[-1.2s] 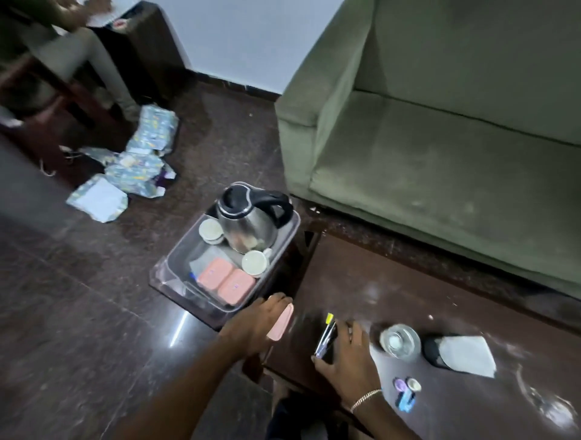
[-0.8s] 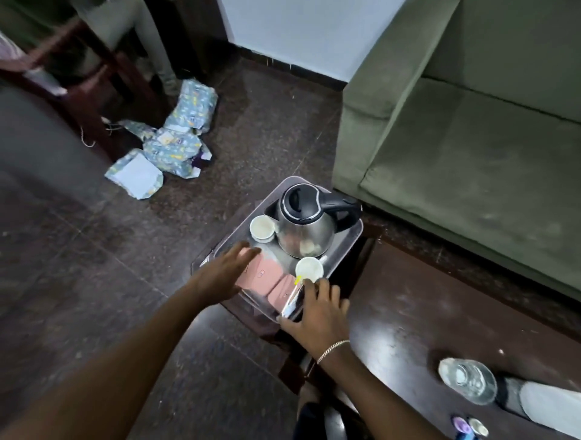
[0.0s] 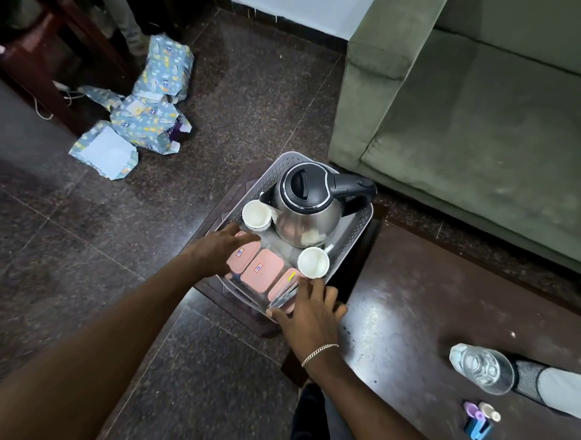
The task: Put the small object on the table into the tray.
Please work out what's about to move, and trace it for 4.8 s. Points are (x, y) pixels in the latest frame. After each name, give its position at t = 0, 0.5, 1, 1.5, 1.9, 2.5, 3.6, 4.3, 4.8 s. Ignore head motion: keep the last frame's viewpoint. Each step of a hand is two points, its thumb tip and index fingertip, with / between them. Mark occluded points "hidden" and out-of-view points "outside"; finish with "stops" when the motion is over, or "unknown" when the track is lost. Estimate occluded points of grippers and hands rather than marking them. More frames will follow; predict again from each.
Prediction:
small purple bottle: (472, 410) (472, 410) (472, 410) (472, 410) (476, 413) (471, 415) (420, 368) (255, 276) (254, 273)
small cream bottle: (489, 411) (489, 411) (489, 411) (489, 411) (490, 413) (493, 419) (441, 386) (278, 269) (269, 262)
left hand: (227, 274)/(258, 236) (231, 277)/(253, 236) (367, 359)/(374, 314) (485, 439)/(480, 411) (473, 421)/(469, 408) (466, 418)/(465, 402) (424, 372)/(422, 368) (255, 286)/(250, 279) (257, 282)/(247, 267)
right hand: (267, 310)/(301, 278) (307, 320)/(332, 294) (429, 394)/(446, 374) outside/(509, 422) (499, 431)/(488, 402) (502, 433)/(495, 407) (448, 399)/(438, 383) (286, 277)/(276, 261) (273, 269)/(269, 251)

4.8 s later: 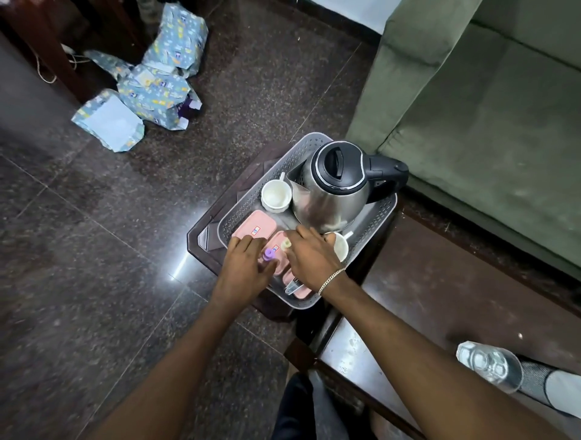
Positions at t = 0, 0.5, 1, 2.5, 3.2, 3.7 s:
small blue stapler: (490, 428) (490, 428) hidden (386, 329) (254, 227) (250, 230)
left hand: (273, 264)/(263, 248) (338, 286)/(335, 254) (454, 388)/(452, 359) (373, 331)/(376, 310) (252, 236)/(247, 226) (248, 239)/(241, 227)
right hand: (291, 251)/(287, 233) (351, 288)/(357, 264) (481, 401)/(490, 385) (389, 342)/(387, 318) (273, 235)/(260, 221) (267, 238)/(255, 220)

